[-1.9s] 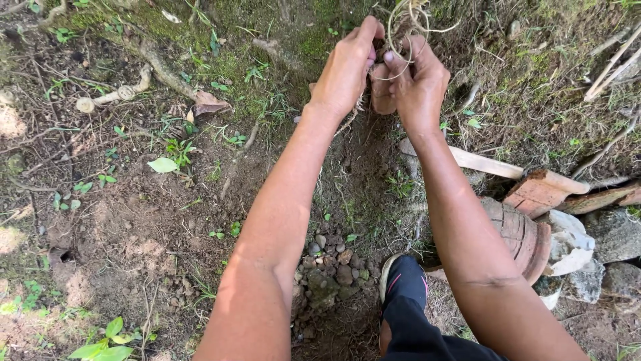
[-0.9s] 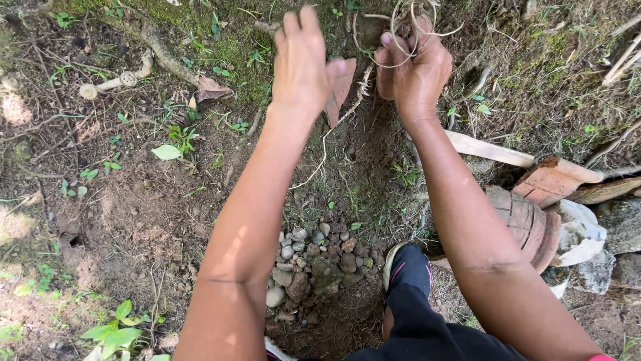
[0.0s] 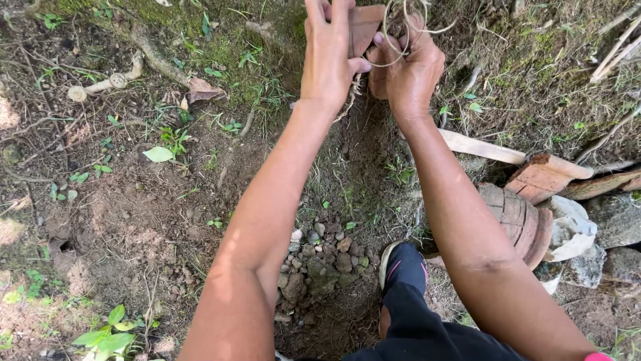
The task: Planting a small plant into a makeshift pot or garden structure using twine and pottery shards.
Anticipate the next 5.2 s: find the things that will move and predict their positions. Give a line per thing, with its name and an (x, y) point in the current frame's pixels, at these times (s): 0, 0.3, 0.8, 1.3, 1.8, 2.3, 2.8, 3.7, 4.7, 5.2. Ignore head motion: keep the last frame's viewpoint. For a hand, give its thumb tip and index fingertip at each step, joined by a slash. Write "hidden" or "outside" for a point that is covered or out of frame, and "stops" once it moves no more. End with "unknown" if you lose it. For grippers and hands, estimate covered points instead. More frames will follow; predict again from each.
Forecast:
green leafy plant with trailing roots: (409, 8) (406, 9) (408, 5) outside outside outside outside outside hidden hidden
triangular terracotta shard: (363, 26) (358, 29) (360, 25) outside hidden hidden hidden outside hidden hidden
small rounded terracotta shard: (379, 77) (377, 78) (379, 77) (381, 71) (387, 63) (386, 60) (383, 62) (386, 62) (383, 71) (383, 71)
left hand: (360, 72)/(351, 0) (358, 71)/outside (351, 56)/(349, 4) (385, 41)/(376, 5) (374, 30)/(375, 4) (376, 24)/outside (374, 22)/outside (379, 52)/outside (369, 47)/(368, 17) unknown
right hand: (380, 35)/(388, 32) (380, 38)/(390, 29) (383, 39)/(387, 24) (387, 36)/(391, 7) (375, 69)/(408, 26) (367, 77)/(407, 32) (364, 80)/(409, 34) (368, 80)/(409, 33) (272, 244)/(260, 233) (302, 219)/(285, 221)

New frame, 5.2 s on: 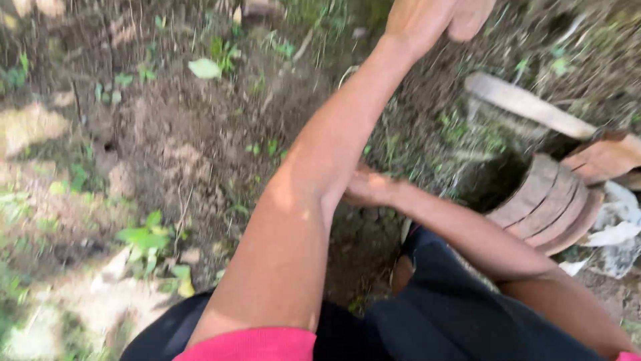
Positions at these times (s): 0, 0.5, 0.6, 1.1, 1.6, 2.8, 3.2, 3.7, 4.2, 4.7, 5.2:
small gray pebble: hidden hidden hidden hidden hidden (446, 84) outside hidden hidden hidden hidden
right hand: (345, 162)/(328, 162) (374, 183)/(365, 174) (389, 186)/(378, 173) (375, 186)/(366, 161) (364, 180)/(359, 164) (453, 82)/(444, 81) outside outside outside outside outside

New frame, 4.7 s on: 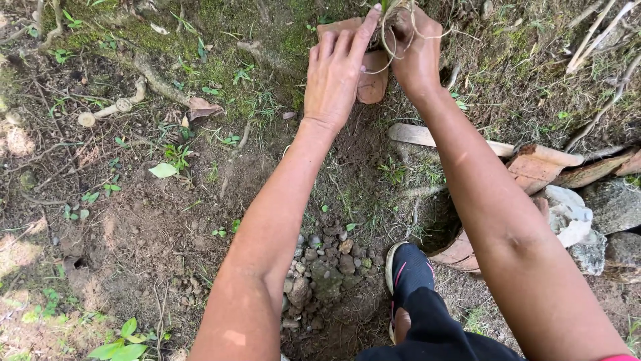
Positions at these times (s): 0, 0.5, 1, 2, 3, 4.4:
green leafy plant with trailing roots: (397, 6) (394, 1) (394, 1) (400, 10) outside outside
left hand: (357, 66)/(373, 11) (361, 68)/(374, 10) (364, 64)/(370, 11) (362, 71)/(362, 19) (362, 56)/(363, 20) (355, 59)/(356, 21)
right hand: (387, 27)/(385, 20) (388, 59)/(385, 43) (376, 59)/(388, 37) (371, 44)/(377, 31) (364, 42)/(385, 27) (369, 32)/(384, 29)

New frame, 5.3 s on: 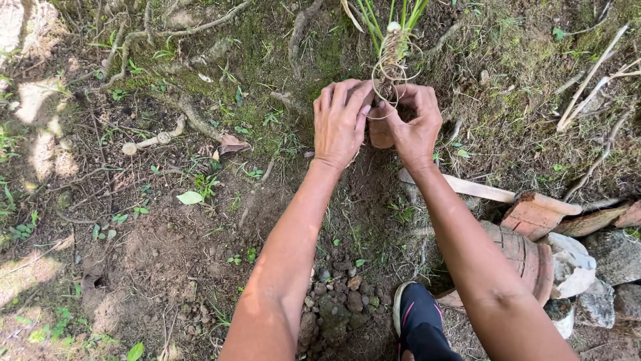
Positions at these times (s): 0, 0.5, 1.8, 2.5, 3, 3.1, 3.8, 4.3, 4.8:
right hand: (385, 104)/(397, 94) (390, 110)/(405, 100) (380, 122)/(397, 107) (383, 116)/(393, 99) (384, 116)/(393, 99) (383, 114)/(392, 100) (385, 114)/(394, 104) (385, 116)/(394, 105) (390, 129)/(395, 125)

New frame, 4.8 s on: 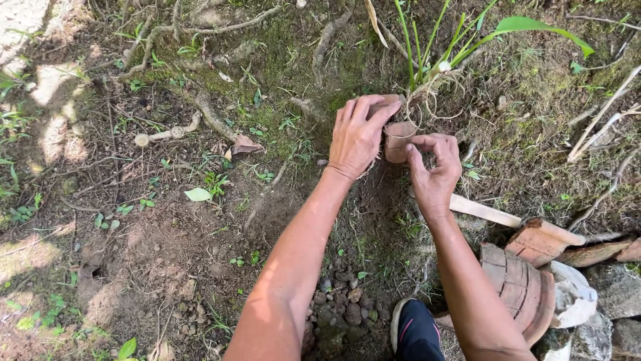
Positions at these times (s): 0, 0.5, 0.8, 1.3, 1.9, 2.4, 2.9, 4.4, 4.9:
green leafy plant with trailing roots: (431, 72) (431, 72) (431, 72) (431, 72) (431, 72) (431, 72) (431, 72) (424, 90) (429, 93)
left hand: (377, 123)/(396, 102) (379, 124)/(399, 104) (381, 125)/(401, 105) (381, 127)/(401, 108) (390, 124)/(397, 105) stops
right hand: (409, 146)/(414, 143) (357, 220)/(361, 197) (371, 219)/(367, 207) (430, 137)/(434, 131) (418, 112)/(414, 101) (374, 221)/(377, 198) (382, 217)/(382, 204) (396, 133)/(406, 118) (496, 113)/(494, 100)

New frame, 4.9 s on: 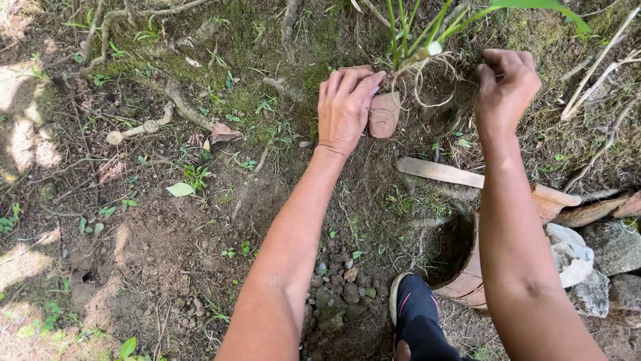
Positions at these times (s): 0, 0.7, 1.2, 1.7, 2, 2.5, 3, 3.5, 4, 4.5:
green leafy plant with trailing roots: (415, 54) (415, 54) (420, 52) (424, 60) (419, 67) (420, 66) (405, 81) stops
triangular terracotta shard: (359, 77) (355, 80) hidden hidden hidden (357, 83) (346, 94) stops
small tan oblong stone: (490, 62) (384, 72) (379, 74) (378, 77) (378, 79) stops
left hand: (374, 89)/(380, 73) (377, 90)/(379, 78) (377, 90)/(376, 79) (377, 89)/(375, 80) (378, 90)/(376, 79) (370, 84)/(370, 73) (339, 77)/(345, 58) (303, 77)/(305, 56) (317, 106)/(312, 89) (309, 110)/(312, 97)
right hand: (491, 67)/(489, 53) (398, 54)/(389, 61) (394, 72)/(389, 67) (392, 79)/(384, 72) (394, 99)/(391, 72) (387, 100)/(398, 82) (399, 110)/(407, 87) (399, 131)/(404, 117) (361, 148)/(358, 131) (354, 150)/(352, 132)

